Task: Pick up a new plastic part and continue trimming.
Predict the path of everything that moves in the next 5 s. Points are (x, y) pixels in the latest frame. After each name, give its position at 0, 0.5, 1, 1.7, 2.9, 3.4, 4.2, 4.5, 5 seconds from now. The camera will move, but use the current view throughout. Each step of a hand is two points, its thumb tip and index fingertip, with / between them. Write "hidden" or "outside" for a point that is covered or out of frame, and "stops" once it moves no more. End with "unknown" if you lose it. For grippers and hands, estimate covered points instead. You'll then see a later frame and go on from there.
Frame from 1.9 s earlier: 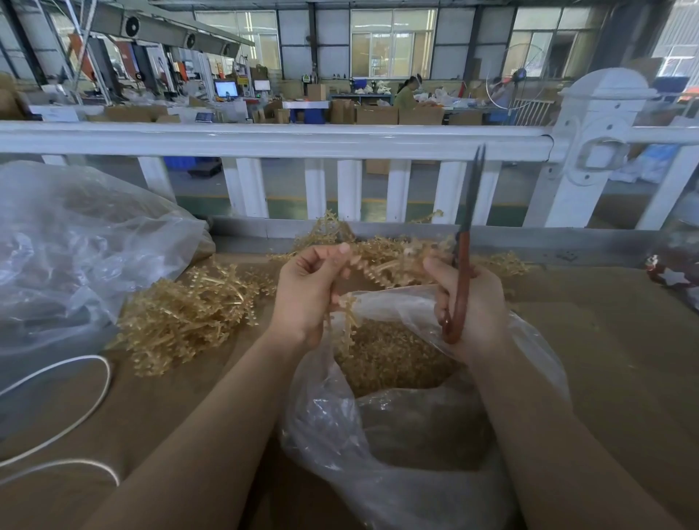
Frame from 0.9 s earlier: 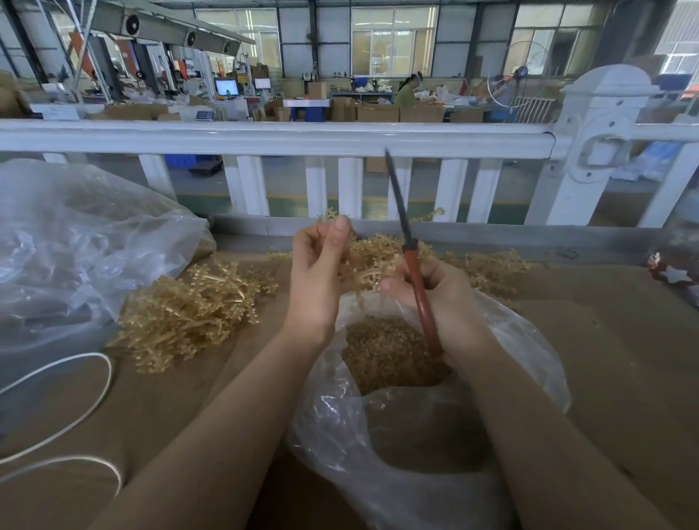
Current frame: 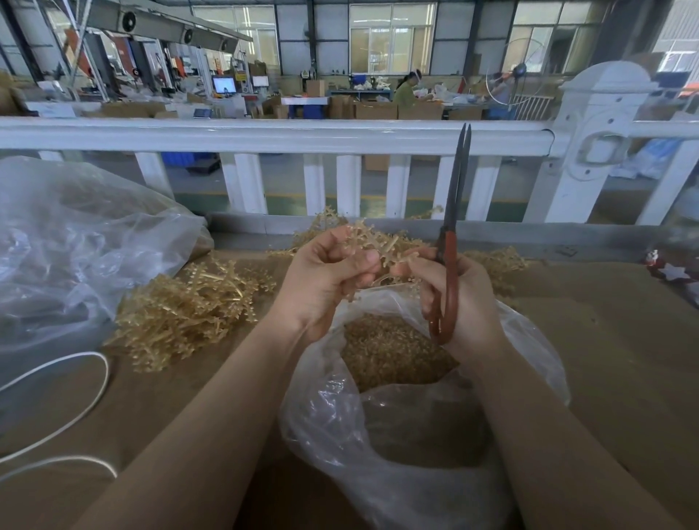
red-handled scissors: (449, 235) (437, 236) (422, 242) (418, 242) (391, 276) (389, 277) (392, 274) stops
gold plastic sprig: (374, 250) (381, 249) (373, 257) (335, 227) (341, 234) (330, 227) (325, 225) (329, 234) (333, 232)
left hand: (376, 260)/(366, 236) (387, 260)/(375, 258) (385, 249)/(380, 250) (369, 252)/(368, 248) (346, 257)/(346, 254) (349, 261)/(351, 252) (347, 250)/(352, 250) (342, 252)/(353, 257) (345, 255)/(356, 257)
right hand: (410, 260)/(408, 263) (405, 260)/(403, 265) (386, 274)/(390, 268) (383, 265)/(400, 262) (369, 298)/(398, 283) (366, 297)/(395, 278) (364, 296)/(392, 272) (366, 294)/(398, 276) (368, 292)/(397, 275)

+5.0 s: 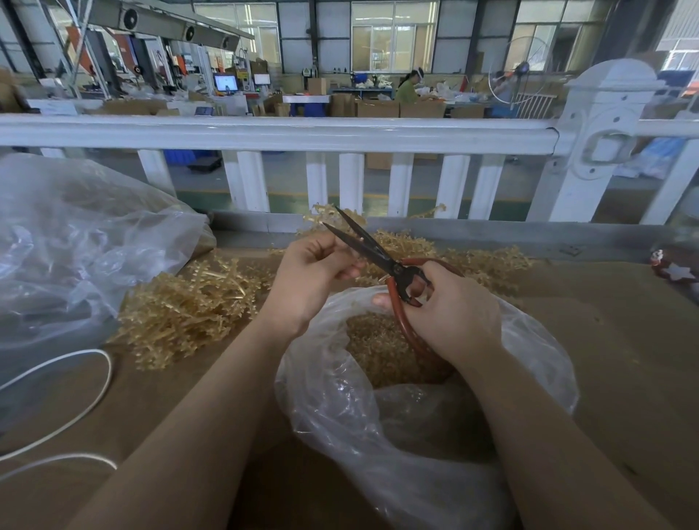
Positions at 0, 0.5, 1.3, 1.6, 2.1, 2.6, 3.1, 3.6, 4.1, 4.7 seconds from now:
red-handled scissors: (398, 270) (399, 271) (410, 252) (400, 266) (398, 267) (397, 269) (398, 268) (401, 260) (401, 260) (397, 269)
gold plastic sprig: (336, 231) (338, 230) (376, 247) (370, 247) (352, 242) (352, 240) (353, 238) (378, 248) (368, 241) (356, 233)
left hand: (348, 253)/(359, 256) (351, 252)/(358, 259) (378, 260)/(379, 271) (360, 252)/(365, 262) (350, 254)/(358, 258) (350, 247)/(357, 255) (351, 244)/(359, 251) (376, 270)/(381, 276) (368, 251)/(368, 255) (351, 254)/(361, 251)
right hand: (371, 291)/(400, 274) (375, 295)/(404, 281) (389, 278)/(394, 286) (372, 287)/(398, 272) (370, 292)/(402, 277) (372, 293)/(407, 287) (372, 289)/(410, 290) (377, 276)/(392, 287) (373, 283)/(394, 274) (366, 292)/(401, 277)

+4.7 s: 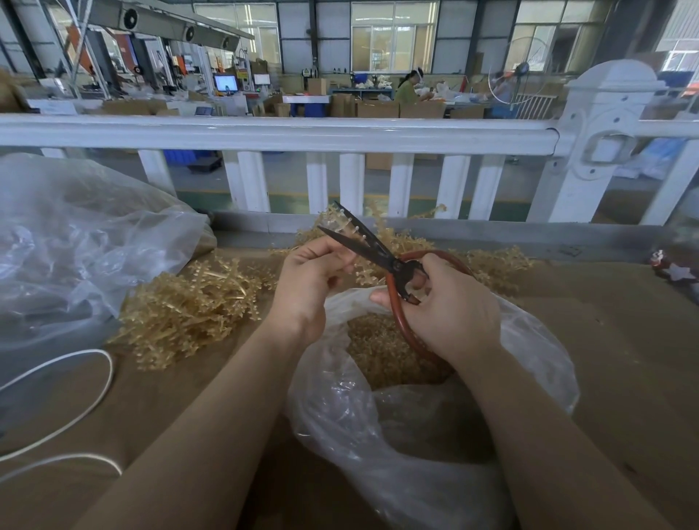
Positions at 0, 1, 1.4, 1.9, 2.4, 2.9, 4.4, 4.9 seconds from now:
red-handled scissors: (399, 268) (400, 267) (401, 269) (400, 268) (400, 268) (397, 269) (429, 244) (438, 241)
gold plastic sprig: (358, 232) (359, 238) (357, 240) (361, 244) (361, 246) (360, 251) (377, 255) (382, 259)
left hand: (353, 253)/(363, 250) (359, 247)/(365, 250) (347, 244)/(351, 244) (356, 249)/(364, 247) (362, 251)/(369, 246) (354, 252)/(363, 243) (346, 251)/(346, 249) (355, 252)/(364, 252)
right hand: (368, 291)/(403, 276) (373, 292)/(409, 285) (375, 291)/(416, 293) (375, 290)/(407, 281) (374, 291)/(408, 286) (371, 292)/(401, 284) (401, 260)/(409, 276) (408, 257)/(411, 264)

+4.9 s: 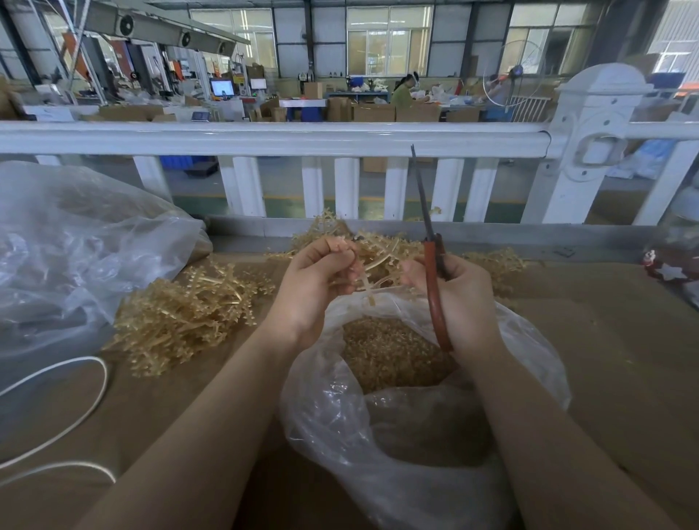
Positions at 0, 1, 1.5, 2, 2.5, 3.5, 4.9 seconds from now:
red-handled scissors: (431, 245) (418, 249) (405, 253) (397, 269) (397, 270) (397, 271) (403, 262)
gold plastic sprig: (377, 263) (371, 251) (327, 236) (318, 230) stops
left hand: (349, 257)/(358, 257) (382, 261)/(385, 266) (359, 250)/(362, 248) (351, 250)/(353, 247) (355, 256)/(358, 246) (345, 250)/(348, 234) (348, 249)/(351, 238)
right hand: (402, 261)/(406, 267) (390, 272)/(387, 283) (377, 277)/(393, 283) (367, 291)/(398, 278) (370, 290)/(399, 276) (374, 292)/(399, 280) (377, 279)/(394, 286)

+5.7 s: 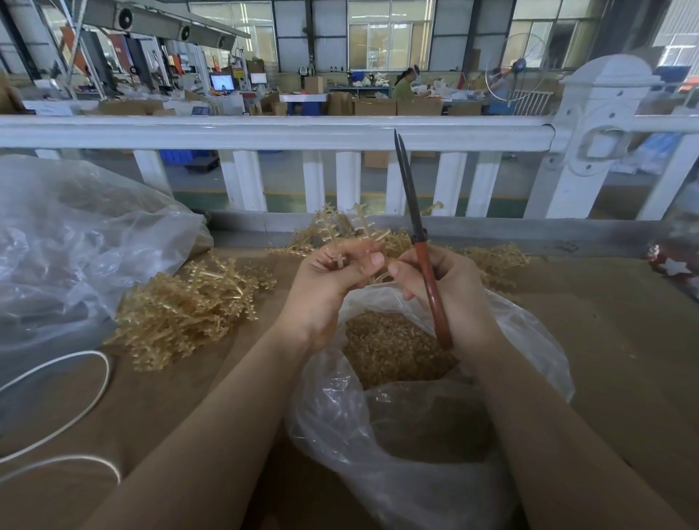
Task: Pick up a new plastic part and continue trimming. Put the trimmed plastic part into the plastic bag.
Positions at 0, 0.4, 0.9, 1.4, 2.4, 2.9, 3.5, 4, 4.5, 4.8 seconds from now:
red-handled scissors: (421, 240) (420, 243) (395, 259) (394, 264) (393, 263) (392, 267) (389, 273) (414, 245) stops
gold plastic sprig: (358, 237) (357, 240) (334, 223) (329, 221) (335, 225) (332, 230) (330, 230) (363, 245) (380, 252) (379, 252)
left hand: (379, 262)/(379, 249) (369, 255)/(372, 249) (355, 244)/(349, 237) (342, 241)/(341, 230) (355, 247)/(354, 245) (352, 251)/(352, 248) (348, 245)/(346, 243) (372, 266)/(370, 256) (379, 269)/(377, 263) (384, 275)/(383, 266)
right hand: (389, 265)/(394, 275) (388, 264)/(393, 279) (365, 281)/(392, 266) (363, 287)/(396, 272) (365, 287)/(399, 278) (367, 290)/(400, 278) (363, 294)/(383, 297) (384, 266)/(393, 278) (384, 268)/(388, 276) (385, 272)/(390, 282)

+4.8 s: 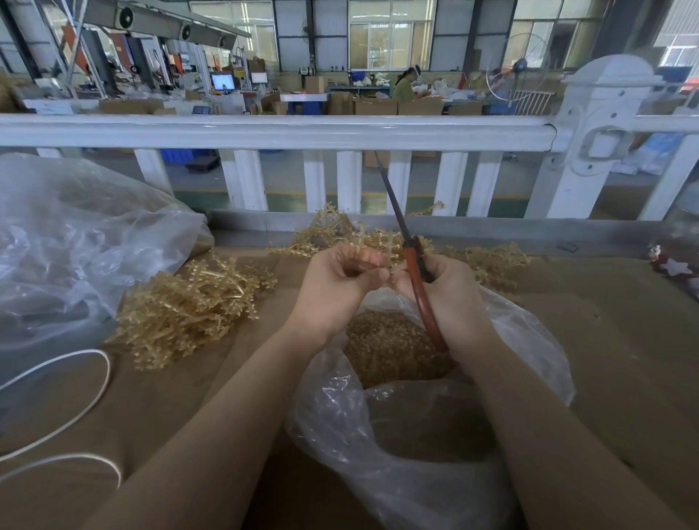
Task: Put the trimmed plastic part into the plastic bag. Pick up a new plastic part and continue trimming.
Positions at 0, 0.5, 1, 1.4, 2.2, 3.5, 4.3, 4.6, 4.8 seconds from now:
red-handled scissors: (411, 247) (413, 245) (416, 238) (390, 263) (390, 265) stops
gold plastic sprig: (380, 251) (381, 253) (349, 240) (335, 233) (337, 235) (338, 245) (342, 253) stops
left hand: (385, 275)/(384, 266) (381, 277)/(383, 266) (370, 263)/(367, 256) (355, 247)/(352, 243) (355, 254)/(353, 255) (352, 238)/(359, 244) (359, 256)/(363, 248) (355, 254)/(361, 247) (353, 255)/(360, 247)
right hand: (386, 271)/(391, 281) (391, 273)/(398, 293) (386, 257)/(400, 265) (365, 284)/(387, 282) (358, 292)/(398, 274) (362, 289)/(398, 282) stops

